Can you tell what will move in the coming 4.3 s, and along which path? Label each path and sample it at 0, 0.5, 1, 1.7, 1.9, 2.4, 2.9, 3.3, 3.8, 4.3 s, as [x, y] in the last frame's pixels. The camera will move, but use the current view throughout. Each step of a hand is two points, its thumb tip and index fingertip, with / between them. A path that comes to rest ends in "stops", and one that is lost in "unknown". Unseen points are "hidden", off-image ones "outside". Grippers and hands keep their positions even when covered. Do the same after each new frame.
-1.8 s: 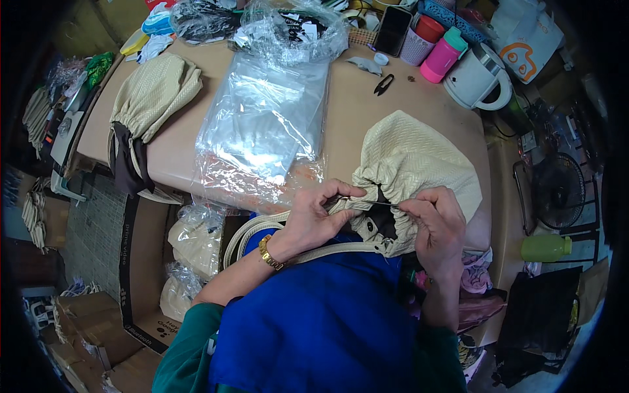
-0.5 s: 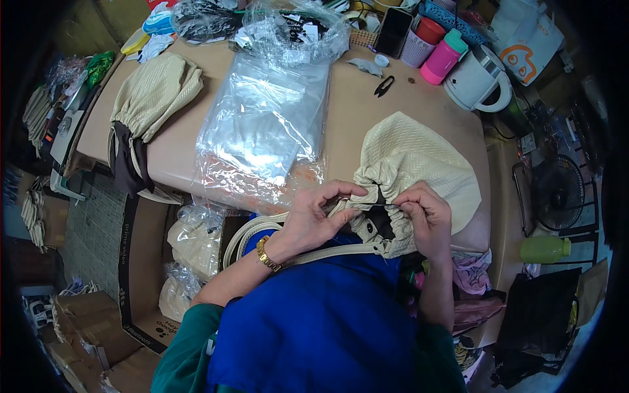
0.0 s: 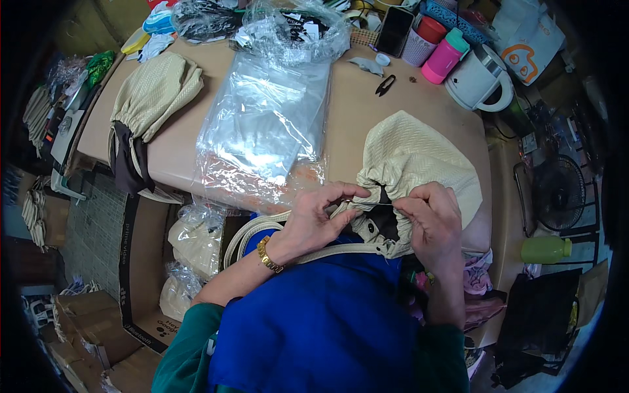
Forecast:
right hand: [407, 212]/[400, 203] [404, 220]/[392, 203] [398, 206]/[394, 199] [398, 202]/[390, 201] [395, 210]/[389, 203] [394, 210]/[392, 202] [404, 214]/[400, 202] [398, 211]/[397, 200] [398, 206]/[395, 200] [394, 205]/[394, 197]

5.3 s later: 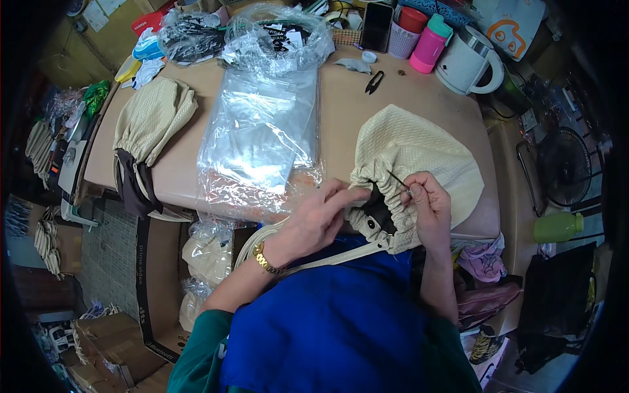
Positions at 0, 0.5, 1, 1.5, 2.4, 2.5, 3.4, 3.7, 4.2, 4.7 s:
cream drawstring bag with brown lining: [406, 175] [411, 173] [405, 195] [397, 194] stops
thin metal tool with gray handle: [408, 188] [419, 180] [390, 185] [396, 211] [397, 210] [398, 215] [389, 207] stops
left hand: [341, 214]/[365, 191] [349, 193]/[377, 186] [340, 216]/[347, 195] [357, 221]/[352, 199] [356, 217]/[349, 207] stops
right hand: [410, 183]/[400, 188] [392, 193]/[405, 176] [368, 195]/[382, 181] [407, 216]/[397, 204] [405, 222]/[393, 206] [403, 227]/[391, 208] [406, 212]/[392, 203] [408, 218]/[390, 206] [405, 218]/[384, 203] [397, 213]/[382, 202]

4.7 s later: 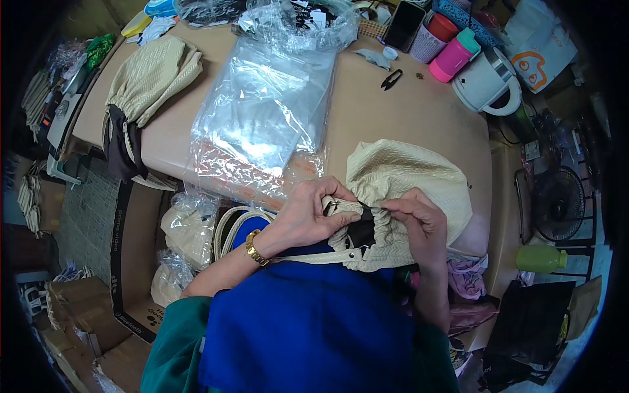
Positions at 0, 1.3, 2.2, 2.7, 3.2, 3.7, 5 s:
thin metal tool with gray handle: [388, 209] [379, 209] [381, 209] [379, 210] [379, 216] [376, 216] [386, 207]
right hand: [396, 217]/[384, 203] [398, 216]/[381, 203] [399, 222]/[382, 206] [390, 222]/[377, 203] [390, 229]/[376, 211] [383, 229]/[375, 219] [390, 203]/[383, 204]

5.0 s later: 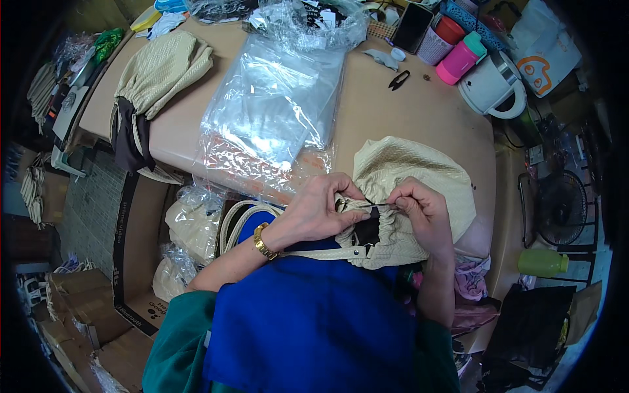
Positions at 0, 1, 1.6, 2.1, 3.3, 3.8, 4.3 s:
thin metal tool with gray handle: [392, 203] [389, 195] [382, 181] [381, 204] [383, 213] [386, 208] [386, 202]
right hand: [396, 200]/[389, 201] [394, 202]/[390, 195] [384, 186]/[378, 179] [396, 207]/[386, 198] [392, 223]/[385, 208] [394, 208]/[387, 200] [390, 193]/[385, 193]

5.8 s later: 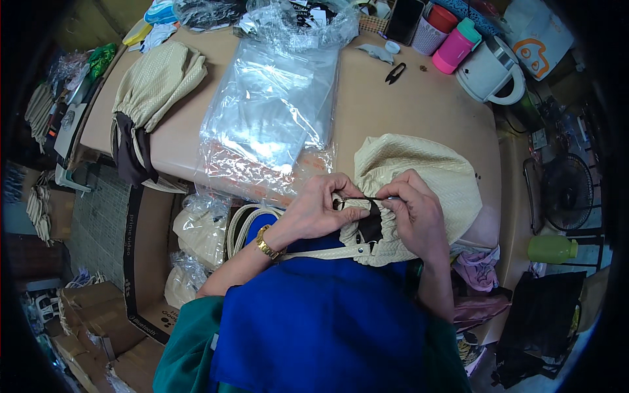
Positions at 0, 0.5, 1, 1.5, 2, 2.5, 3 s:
thin metal tool with gray handle: [384, 198] [386, 202] [383, 207] [385, 196] [394, 201] [403, 211] [398, 206]
right hand: [387, 201]/[384, 196] [391, 203]/[388, 200] [389, 221]/[385, 208] [392, 194]/[388, 192] [409, 206]/[400, 197] [410, 224]/[399, 207] [408, 215]/[396, 201]

